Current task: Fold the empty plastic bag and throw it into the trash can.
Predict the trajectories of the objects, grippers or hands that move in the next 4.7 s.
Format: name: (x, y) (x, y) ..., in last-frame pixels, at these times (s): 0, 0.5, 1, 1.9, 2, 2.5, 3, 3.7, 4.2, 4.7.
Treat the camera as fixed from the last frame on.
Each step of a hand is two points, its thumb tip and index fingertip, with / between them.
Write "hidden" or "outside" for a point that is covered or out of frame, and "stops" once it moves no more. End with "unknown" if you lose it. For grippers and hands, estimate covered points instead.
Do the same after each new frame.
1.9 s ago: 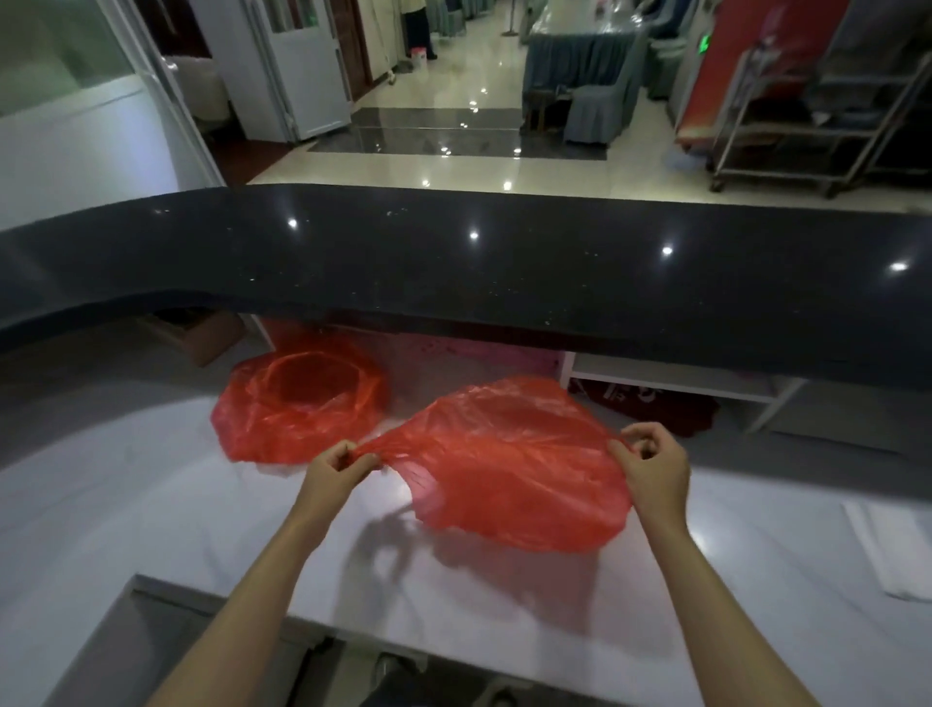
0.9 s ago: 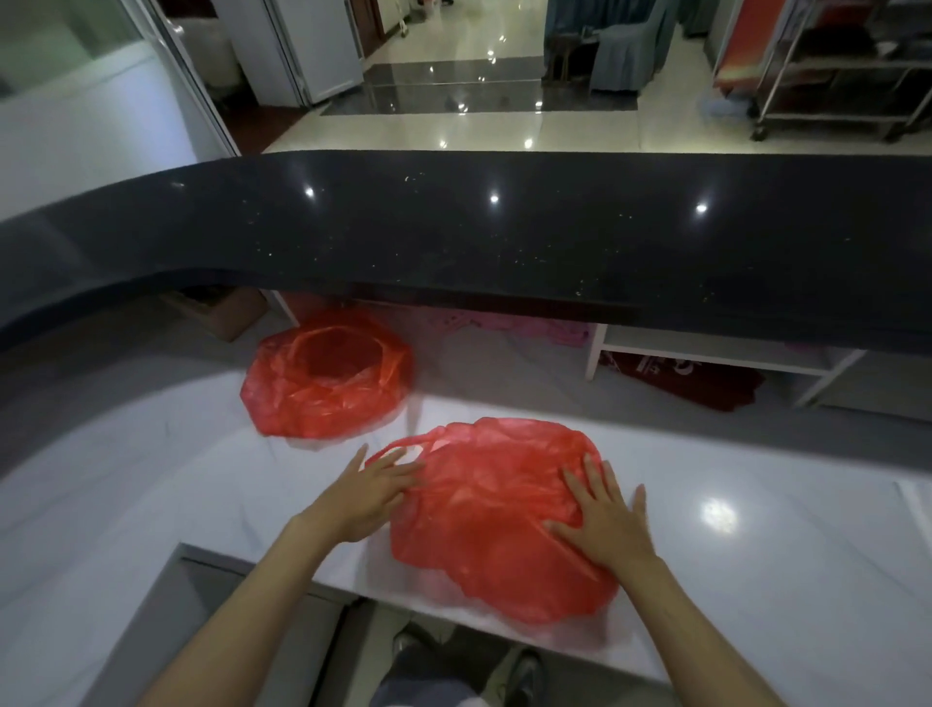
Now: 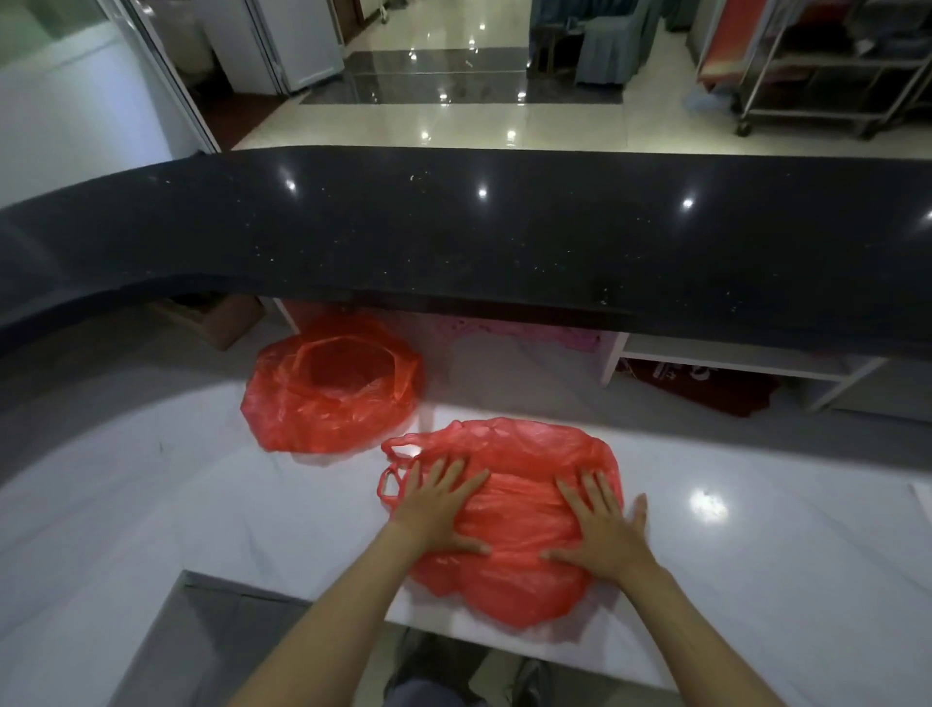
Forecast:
red plastic bag: (513, 518) (485, 500) stops
red plastic bag: (332, 388) (332, 388) (307, 402) (267, 421) (259, 417) (262, 415) (218, 384) (287, 401) (278, 438) (291, 419)
left hand: (486, 553)/(484, 467) (342, 396)/(339, 363) (283, 420)/(279, 447) (253, 413)/(250, 405) (267, 403)/(265, 389) (239, 379)/(238, 370) (200, 358)/(211, 352) (199, 373)/(178, 414) (186, 402)/(164, 446) (164, 391)/(192, 410)
right hand: (537, 552)/(560, 473) (441, 410)/(433, 382) (369, 395)/(357, 393) (331, 404)/(325, 395) (303, 408)/(299, 396) (334, 409)/(340, 392) (268, 411)/(284, 387) (320, 448)/(338, 444) (300, 398)/(300, 404) (326, 366)/(355, 376)

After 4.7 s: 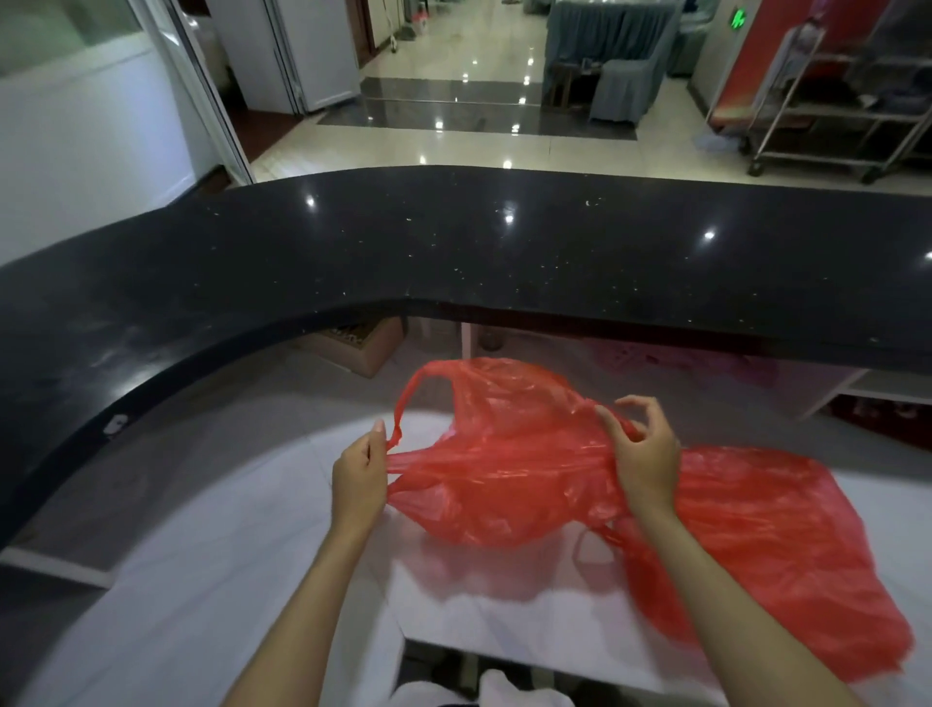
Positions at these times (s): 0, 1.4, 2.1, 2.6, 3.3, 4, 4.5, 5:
red plastic bag: (502, 458) (469, 532) (515, 509) (711, 531) (801, 566) (794, 556) (801, 549) (780, 540)
left hand: (376, 427)/(397, 448) (499, 498)/(499, 457) (415, 512)/(438, 480) (585, 516)/(622, 467) (746, 573)/(728, 537) (830, 666)/(816, 577) (829, 672)/(810, 590) (860, 590)/(872, 529)
right hand: (603, 404)/(618, 413) (540, 498)/(550, 466) (576, 441)/(574, 447) (811, 492)/(812, 468) (836, 558)/(851, 527) (922, 566)/(908, 520) (912, 667)/(856, 604) (852, 555)/(862, 576)

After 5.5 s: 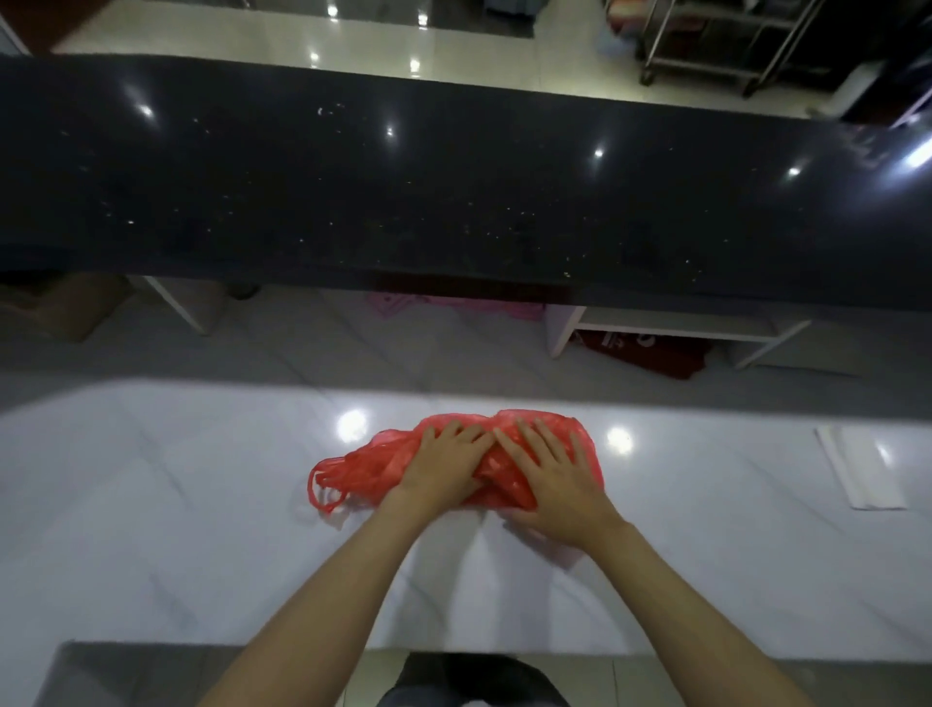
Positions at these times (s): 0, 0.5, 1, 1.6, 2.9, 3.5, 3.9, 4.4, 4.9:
red plastic bag: (481, 461) (442, 449) (415, 442) (468, 423) (485, 386) (709, 547) outside outside outside
left hand: (482, 474)/(495, 434) (486, 484)/(470, 402) (462, 434)/(451, 423) (495, 420)/(468, 353) (480, 331)/(486, 306) (728, 476)/(740, 480) (889, 656)/(910, 642) outside outside
right hand: (500, 506)/(499, 434) (475, 475)/(487, 432) (488, 440)/(480, 424) (472, 376)/(461, 388) (480, 326)/(461, 336) (741, 480)/(704, 492) outside outside outside

